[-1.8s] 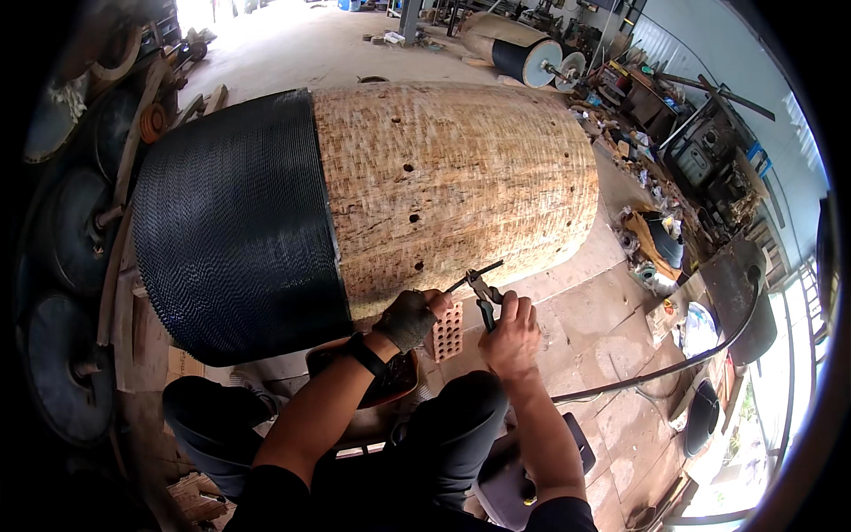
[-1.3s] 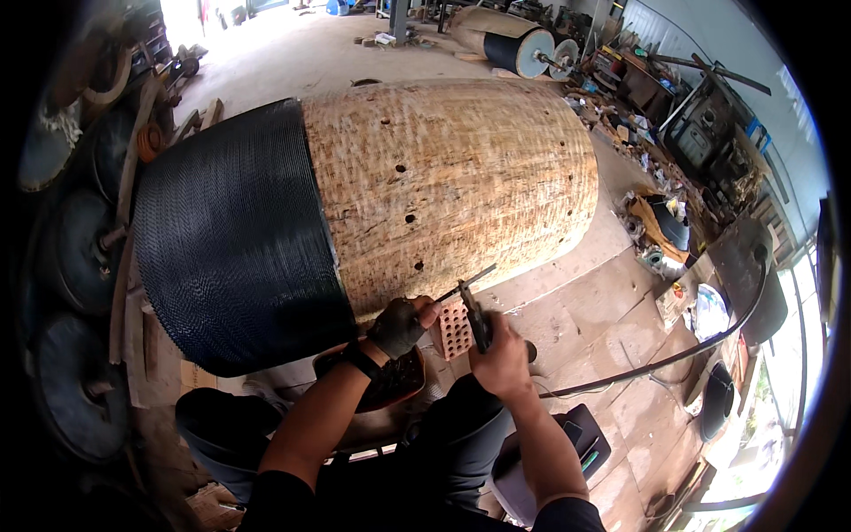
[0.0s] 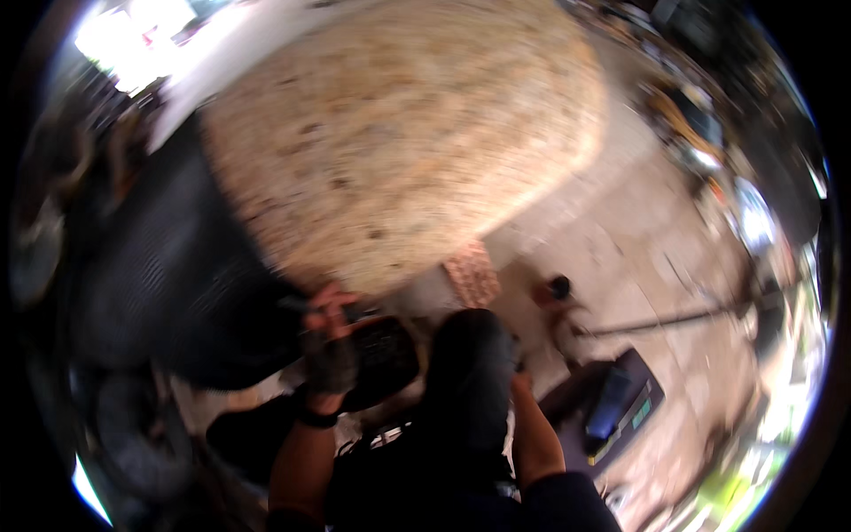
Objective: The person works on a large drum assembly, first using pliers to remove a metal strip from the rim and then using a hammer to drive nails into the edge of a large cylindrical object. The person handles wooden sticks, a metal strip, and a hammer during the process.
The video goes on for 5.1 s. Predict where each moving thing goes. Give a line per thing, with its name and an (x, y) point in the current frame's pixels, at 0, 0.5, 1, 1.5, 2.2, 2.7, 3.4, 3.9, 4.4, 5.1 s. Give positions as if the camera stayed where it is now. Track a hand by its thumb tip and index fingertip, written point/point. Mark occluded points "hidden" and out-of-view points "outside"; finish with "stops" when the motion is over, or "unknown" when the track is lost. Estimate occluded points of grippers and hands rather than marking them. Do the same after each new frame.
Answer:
short thin metal strip: (303, 305) (327, 296) (312, 280) (306, 283) (294, 280) (284, 282) (281, 283) (280, 284) (270, 285) hidden
left hand: (331, 308)/(338, 288) (336, 303)/(328, 295) (364, 398)/(359, 388) (363, 396)/(361, 386) (294, 355)/(289, 339) (253, 286)/(247, 273) (258, 281)/(254, 273) (262, 281)/(260, 270) (254, 272)/(253, 267) (248, 261)/(247, 256)
right hand: (507, 371)/(519, 371) (359, 323)/(347, 293) (347, 314)/(320, 287) (339, 322)/(316, 293) (322, 325)/(302, 288) (317, 327)/(295, 289) (318, 328)/(296, 291) (320, 334)/(297, 291) (307, 337)/(290, 287) (531, 337)/(533, 335)

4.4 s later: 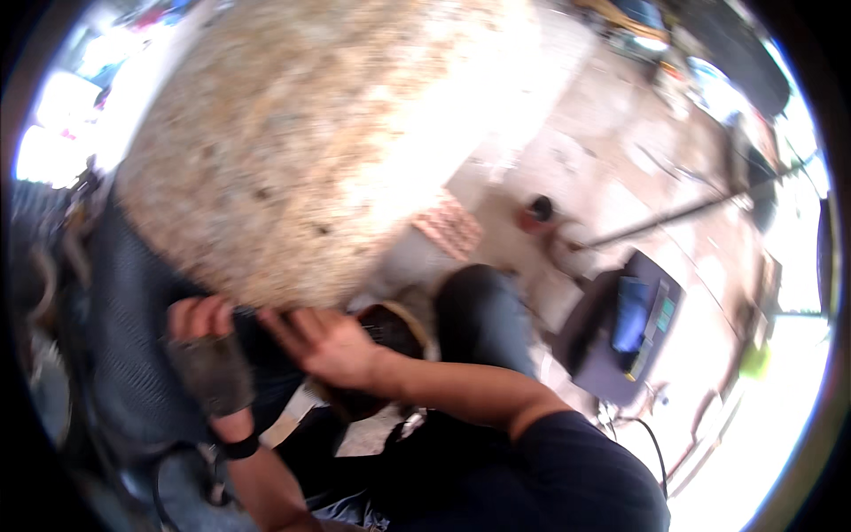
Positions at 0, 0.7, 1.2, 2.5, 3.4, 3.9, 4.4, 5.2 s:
wooden-handled hammer: hidden (526, 304) hidden (303, 278) (310, 283) (308, 271) (326, 285) (310, 259)
left hand: (224, 306)/(222, 300) (215, 294)/(214, 288) (229, 303)/(222, 295) (259, 289)/(248, 301) (281, 315)/(219, 315) (284, 309)/(238, 302) stops
right hand: (307, 346)/(270, 303) (542, 269)/(543, 266) (520, 310)/(527, 308) (349, 305)/(342, 275) (348, 302)/(343, 274) (346, 290)/(355, 271) (351, 302)/(359, 296) (340, 287)/(364, 284)

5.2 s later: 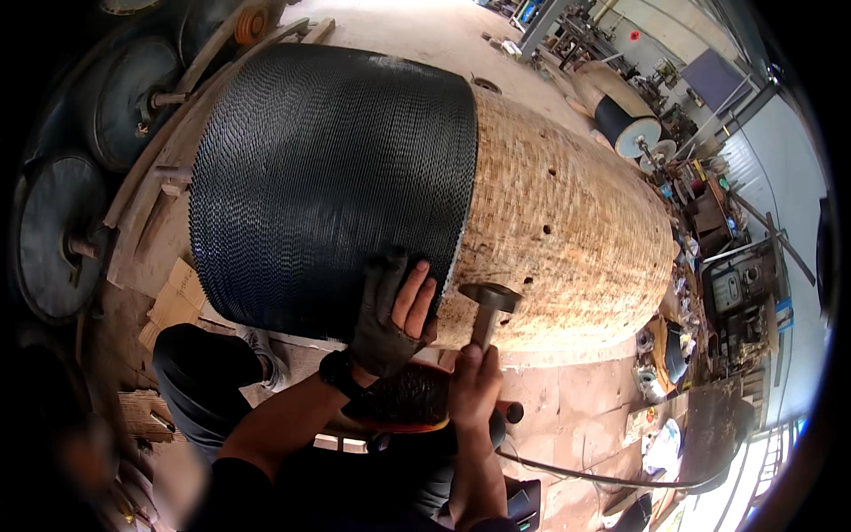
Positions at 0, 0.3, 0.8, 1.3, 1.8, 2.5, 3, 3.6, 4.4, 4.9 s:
wooden-handled hammer: (485, 321) (478, 313) (492, 329) (531, 371) (486, 334) (501, 341) (476, 337) (458, 321) (470, 326) (463, 356)
left hand: (436, 318)/(432, 281) (432, 314)/(429, 283) (435, 316)/(429, 279) (436, 319)/(433, 282) (438, 317)/(434, 283) (436, 319)/(430, 284) (437, 318)/(429, 277) (434, 319)/(423, 275) (429, 334)/(430, 295) (381, 415)/(380, 409)
right hand: (468, 348)/(470, 358) (470, 339)/(451, 357) (480, 358)/(480, 361) (477, 364)/(477, 366) (468, 367)/(472, 370) (477, 365)/(475, 363) (462, 363)/(465, 367) (457, 350)/(434, 361) (462, 354)/(444, 366) (455, 383)/(448, 396)

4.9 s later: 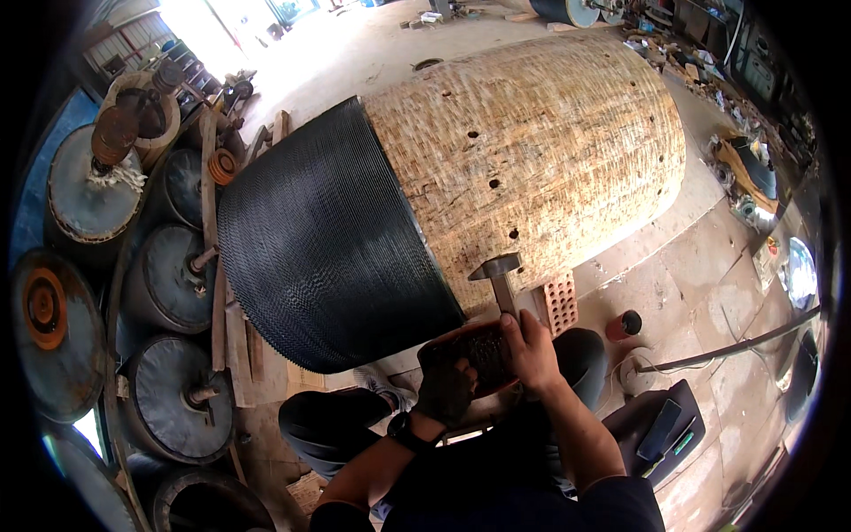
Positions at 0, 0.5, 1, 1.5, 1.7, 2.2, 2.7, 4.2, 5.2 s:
wooden-handled hammer: (503, 289) (500, 304) (524, 309) (518, 318) (512, 304) (491, 296) (487, 292) (504, 285) (494, 276)
left hand: (475, 383)/(471, 377) (474, 391)/(470, 383) (477, 377)/(470, 371) (440, 327)/(446, 315) (434, 287)/(439, 264) (439, 287)/(433, 237) (445, 281)/(419, 235) (443, 285)/(412, 259) (447, 284)/(415, 259)
right hand: (506, 317)/(514, 333) (503, 335)/(511, 340) (522, 343)/(531, 331) (515, 353)/(524, 348) (506, 340)/(516, 334) (498, 330)/(505, 318) (503, 326)/(510, 312) (504, 317)/(509, 321) (505, 302)/(497, 327)

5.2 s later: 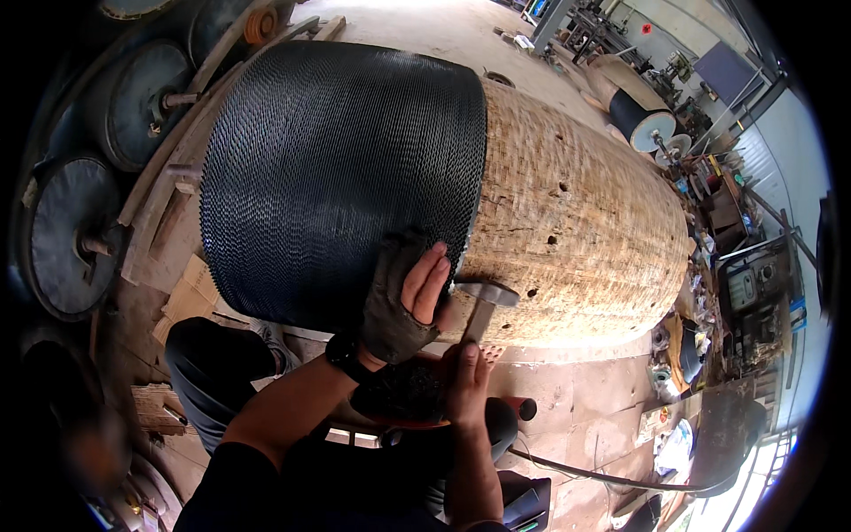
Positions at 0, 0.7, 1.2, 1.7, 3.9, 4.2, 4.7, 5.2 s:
wooden-handled hammer: (481, 314) (512, 347) (489, 336) (533, 373) (412, 369) (418, 363) (432, 359) (480, 350)
left hand: (445, 299)/(443, 259) (446, 299)/(444, 261) (442, 296)/(440, 256) (442, 297)/(442, 260) (395, 387)/(398, 374) (408, 401)/(416, 385) (417, 403)/(422, 376) (483, 238)/(483, 236)
right hand: (481, 344)/(453, 360) (478, 363)/(478, 368) (473, 367)/(472, 370) (484, 376)/(484, 376) (402, 401)/(419, 402) (403, 397)/(422, 397) (422, 393)/(439, 388) (464, 388)/(481, 384)

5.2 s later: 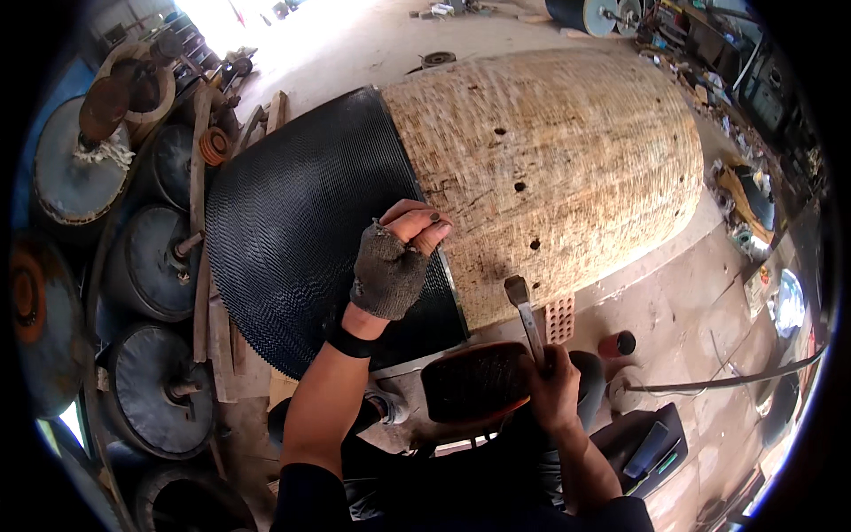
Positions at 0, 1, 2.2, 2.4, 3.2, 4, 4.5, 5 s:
wooden-handled hammer: (527, 319) (529, 279) (543, 284) (686, 350) (578, 273) (523, 307) (518, 317) (538, 295)
small dark nail: (436, 218) (472, 243) (469, 251) (474, 251) hidden hidden hidden hidden
left hand: (444, 230)/(445, 228) (461, 251)/(463, 237) (463, 269)/(468, 253) (465, 263)/(468, 246) (457, 261)/(464, 247) (452, 396)/(451, 388) (454, 385)/(455, 377) (443, 239)/(441, 229)
right hand: (526, 362)/(543, 350) (538, 335)/(545, 317) (561, 334)/(563, 333) (583, 349)/(578, 345) (573, 326)/(563, 334) (516, 354)/(531, 356) (516, 361)/(531, 358) (535, 344)/(541, 341)

